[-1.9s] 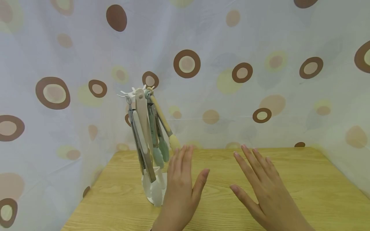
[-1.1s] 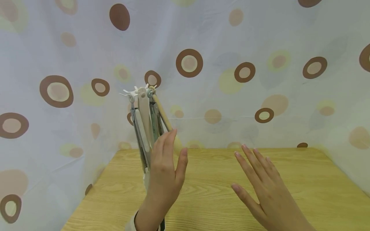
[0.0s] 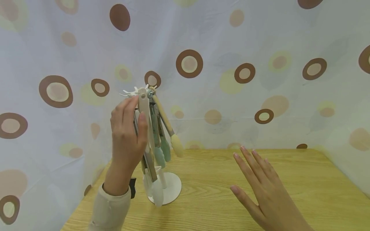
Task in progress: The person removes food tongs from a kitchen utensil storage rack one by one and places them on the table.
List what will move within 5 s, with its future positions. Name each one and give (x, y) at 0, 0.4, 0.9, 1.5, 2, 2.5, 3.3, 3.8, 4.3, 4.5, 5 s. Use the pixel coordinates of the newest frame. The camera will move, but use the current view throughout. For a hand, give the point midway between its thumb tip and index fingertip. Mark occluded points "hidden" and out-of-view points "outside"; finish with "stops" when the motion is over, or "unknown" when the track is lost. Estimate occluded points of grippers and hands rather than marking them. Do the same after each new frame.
left hand: (146, 106) (143, 97) stops
right hand: (236, 168) (236, 168) (236, 169) (235, 169) (234, 169) (234, 170) (223, 163) (207, 150) (194, 138) (190, 134) (181, 126)

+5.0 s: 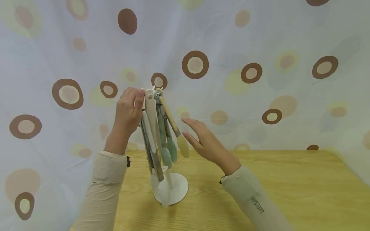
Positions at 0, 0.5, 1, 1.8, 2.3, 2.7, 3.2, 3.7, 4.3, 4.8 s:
right hand: (187, 126) (180, 123) (178, 118) (175, 119) (175, 118) (174, 115) (171, 114) (174, 114) (176, 117) (176, 117)

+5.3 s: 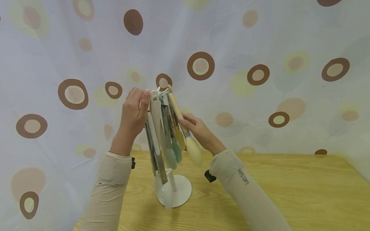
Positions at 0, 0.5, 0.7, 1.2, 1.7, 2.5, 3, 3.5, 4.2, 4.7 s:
yellow-tipped metal tongs: (182, 124) (185, 124) (186, 124) (195, 126) (202, 131) (213, 138) (220, 141) (229, 146) (244, 150) (255, 153)
right hand: (183, 117) (187, 115) (188, 116) (197, 117) (203, 121) (215, 126) (223, 129) (231, 133) (246, 137) (258, 138)

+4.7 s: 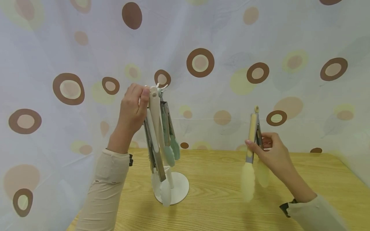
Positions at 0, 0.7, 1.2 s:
yellow-tipped metal tongs: (254, 151) (268, 157) (280, 164)
right hand: (257, 136) (270, 143) (283, 152)

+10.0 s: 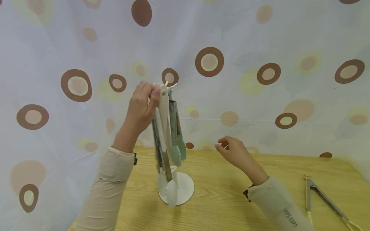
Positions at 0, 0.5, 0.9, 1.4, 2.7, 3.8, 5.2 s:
green-tipped metal tongs: (176, 129) (176, 129) (176, 129) (176, 128) (177, 128) (181, 126) (214, 125)
right hand: (219, 143) (202, 132) (191, 128) (182, 127) (179, 128) (183, 127) (215, 125)

